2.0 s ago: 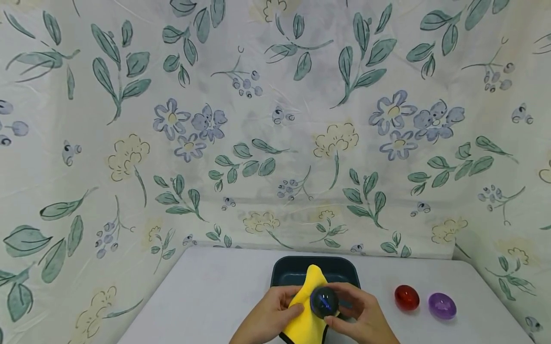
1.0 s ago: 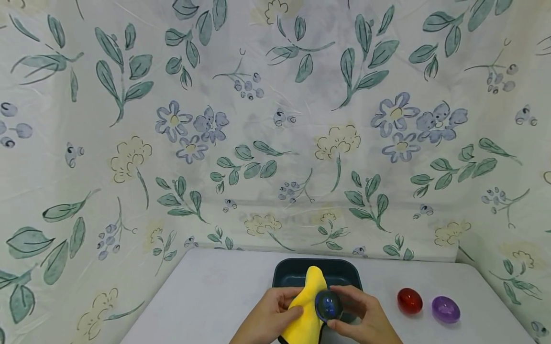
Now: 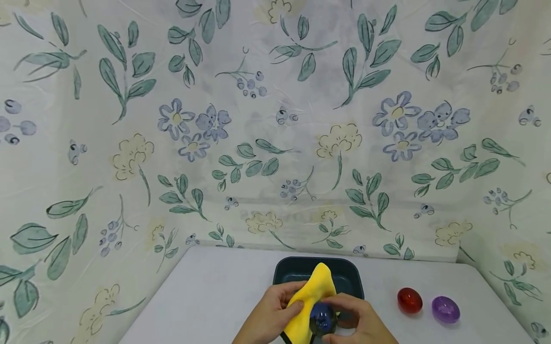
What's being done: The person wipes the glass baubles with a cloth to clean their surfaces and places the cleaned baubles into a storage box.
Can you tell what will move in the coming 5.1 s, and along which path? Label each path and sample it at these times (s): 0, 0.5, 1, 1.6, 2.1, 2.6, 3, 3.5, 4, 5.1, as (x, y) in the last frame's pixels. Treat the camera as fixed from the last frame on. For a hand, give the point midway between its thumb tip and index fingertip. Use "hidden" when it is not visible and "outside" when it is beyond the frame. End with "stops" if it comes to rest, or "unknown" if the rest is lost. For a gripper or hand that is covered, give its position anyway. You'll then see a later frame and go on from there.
blue glass bauble: (323, 319) (323, 316) (327, 305) (332, 296) (336, 297) (338, 296) (334, 303) (331, 306) (331, 300) (336, 294)
yellow cloth with black trim: (307, 306) (306, 310) (311, 315) (313, 314) (314, 311) (317, 301) (316, 301) (314, 306) (315, 311) (316, 311)
left hand: (296, 290) (298, 291) (301, 295) (302, 295) (301, 290) (305, 282) (303, 282) (303, 286) (304, 290) (304, 291)
right hand: (306, 309) (307, 304) (311, 298) (316, 291) (319, 291) (321, 293) (319, 297) (317, 300) (317, 294) (321, 289)

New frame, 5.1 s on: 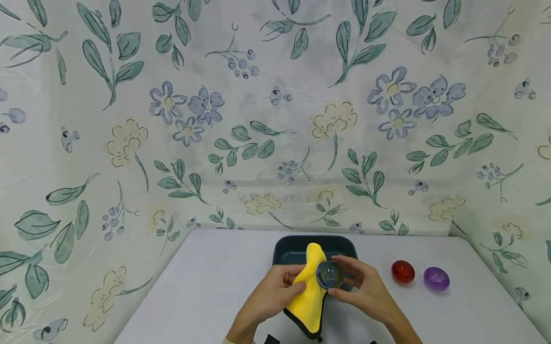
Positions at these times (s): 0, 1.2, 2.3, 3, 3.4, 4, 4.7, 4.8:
blue glass bauble: (329, 275) (332, 279) (325, 282) (332, 271) (334, 272) (333, 278) (327, 287) (326, 287)
yellow cloth with black trim: (308, 291) (311, 280) (308, 285) (312, 290) (312, 289) (311, 285) stops
left hand: (297, 273) (298, 261) (301, 268) (301, 272) (300, 270) (299, 266) stops
right hand: (314, 271) (315, 277) (311, 276) (317, 267) (317, 268) (315, 276) (310, 283) (310, 283)

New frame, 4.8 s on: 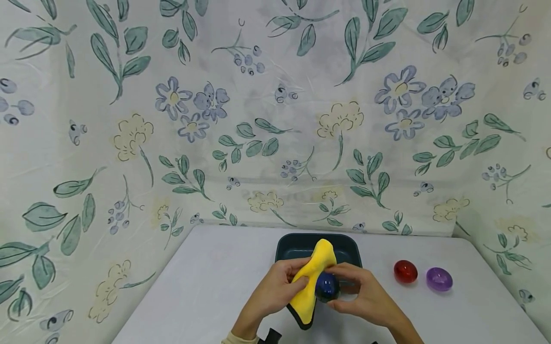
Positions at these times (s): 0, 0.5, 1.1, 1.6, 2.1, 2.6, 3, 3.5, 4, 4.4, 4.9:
blue glass bauble: (326, 287) (327, 283) (330, 275) (333, 272) (335, 277) (337, 279) (333, 284) (330, 286) (330, 280) (333, 276) (336, 274)
right hand: (310, 283) (312, 279) (317, 269) (318, 268) (317, 273) (316, 276) (314, 281) (312, 281) (313, 276) (316, 270) (319, 271)

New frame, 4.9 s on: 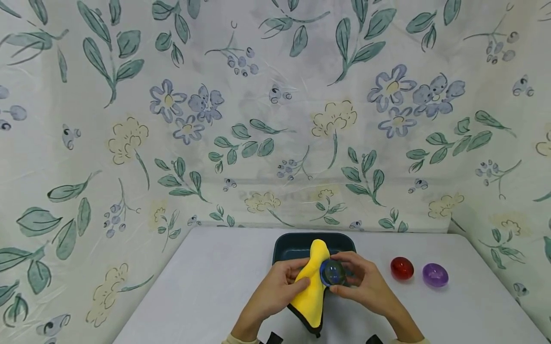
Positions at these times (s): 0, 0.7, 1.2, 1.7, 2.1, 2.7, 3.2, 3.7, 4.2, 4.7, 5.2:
blue glass bauble: (332, 272) (332, 275) (328, 283) (324, 286) (325, 278) (327, 271) (329, 269) (332, 272) (329, 279) (327, 283) (328, 275)
right hand: (315, 269) (315, 269) (310, 279) (307, 280) (309, 273) (313, 267) (315, 265) (315, 269) (311, 277) (309, 279) (312, 272)

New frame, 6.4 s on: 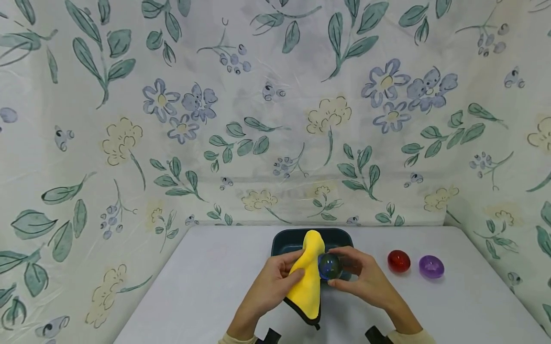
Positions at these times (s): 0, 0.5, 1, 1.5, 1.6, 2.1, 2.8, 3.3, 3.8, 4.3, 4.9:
blue glass bauble: (330, 267) (327, 271) (320, 278) (319, 280) (318, 280) (320, 277) (322, 272) (322, 266) (320, 252) (312, 245) (303, 240)
yellow cloth with black trim: (307, 278) (306, 273) (303, 275) (303, 278) (303, 280) (306, 286) (302, 302) (270, 319) (264, 328) stops
left hand: (293, 257) (292, 253) (291, 255) (292, 258) (292, 260) (292, 266) (279, 279) (241, 297) (229, 312) stops
right hand: (313, 264) (310, 268) (307, 275) (307, 275) (306, 276) (309, 274) (311, 271) (314, 265) (312, 253) (304, 244) (294, 239)

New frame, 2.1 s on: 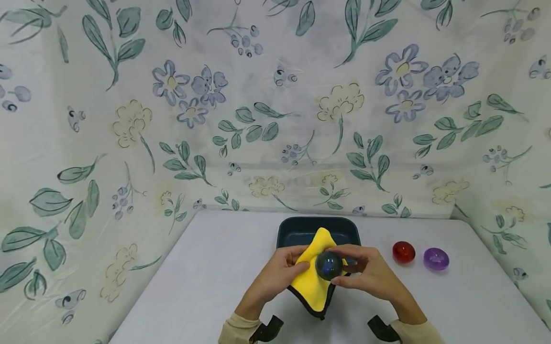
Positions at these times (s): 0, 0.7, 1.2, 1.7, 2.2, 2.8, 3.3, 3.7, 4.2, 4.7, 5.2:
blue glass bauble: (329, 266) (331, 260) (331, 255) (329, 241) (321, 234) (311, 229) (307, 233) (302, 237) (299, 241) (298, 247) (298, 249)
yellow cloth with black trim: (312, 273) (308, 288) (275, 302) (268, 310) stops
left hand: (299, 253) (285, 265) (247, 280) (236, 294) stops
right hand: (315, 262) (318, 259) (320, 253) (318, 241) (311, 233) (301, 227) (295, 232) (289, 235) (285, 238) (283, 245) (282, 245)

